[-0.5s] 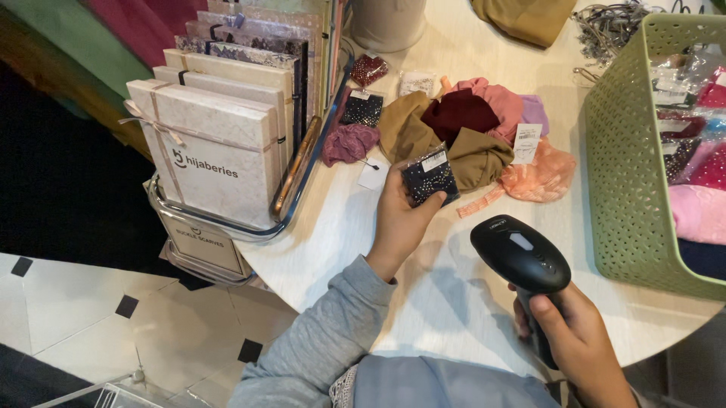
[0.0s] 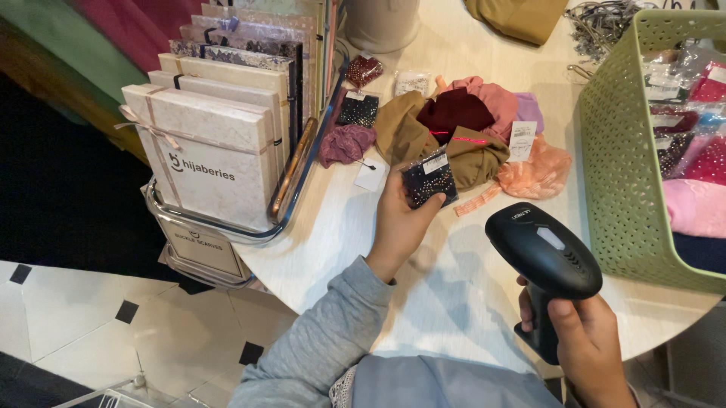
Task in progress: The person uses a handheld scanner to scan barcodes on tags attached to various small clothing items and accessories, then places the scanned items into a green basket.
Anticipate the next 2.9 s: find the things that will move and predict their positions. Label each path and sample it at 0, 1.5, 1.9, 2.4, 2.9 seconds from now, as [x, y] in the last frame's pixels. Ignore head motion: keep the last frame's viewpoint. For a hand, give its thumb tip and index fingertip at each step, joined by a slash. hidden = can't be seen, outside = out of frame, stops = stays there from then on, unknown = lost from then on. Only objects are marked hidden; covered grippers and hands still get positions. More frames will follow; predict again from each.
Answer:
black handheld barcode scanner: [546, 263] [552, 265] [522, 257] [499, 228] [506, 210]
dark rhinestone fabric in clear packet: [430, 182] [433, 185] [432, 184] [433, 186] [459, 207]
left hand: [441, 194]/[422, 164] [444, 198]/[427, 165] [445, 198]/[428, 164] [446, 198]/[425, 163] [464, 202]/[450, 179]
right hand: [559, 301]/[530, 279] [565, 310]/[537, 282] [521, 298]/[525, 285] [480, 261]/[516, 228] [499, 231]/[525, 201]

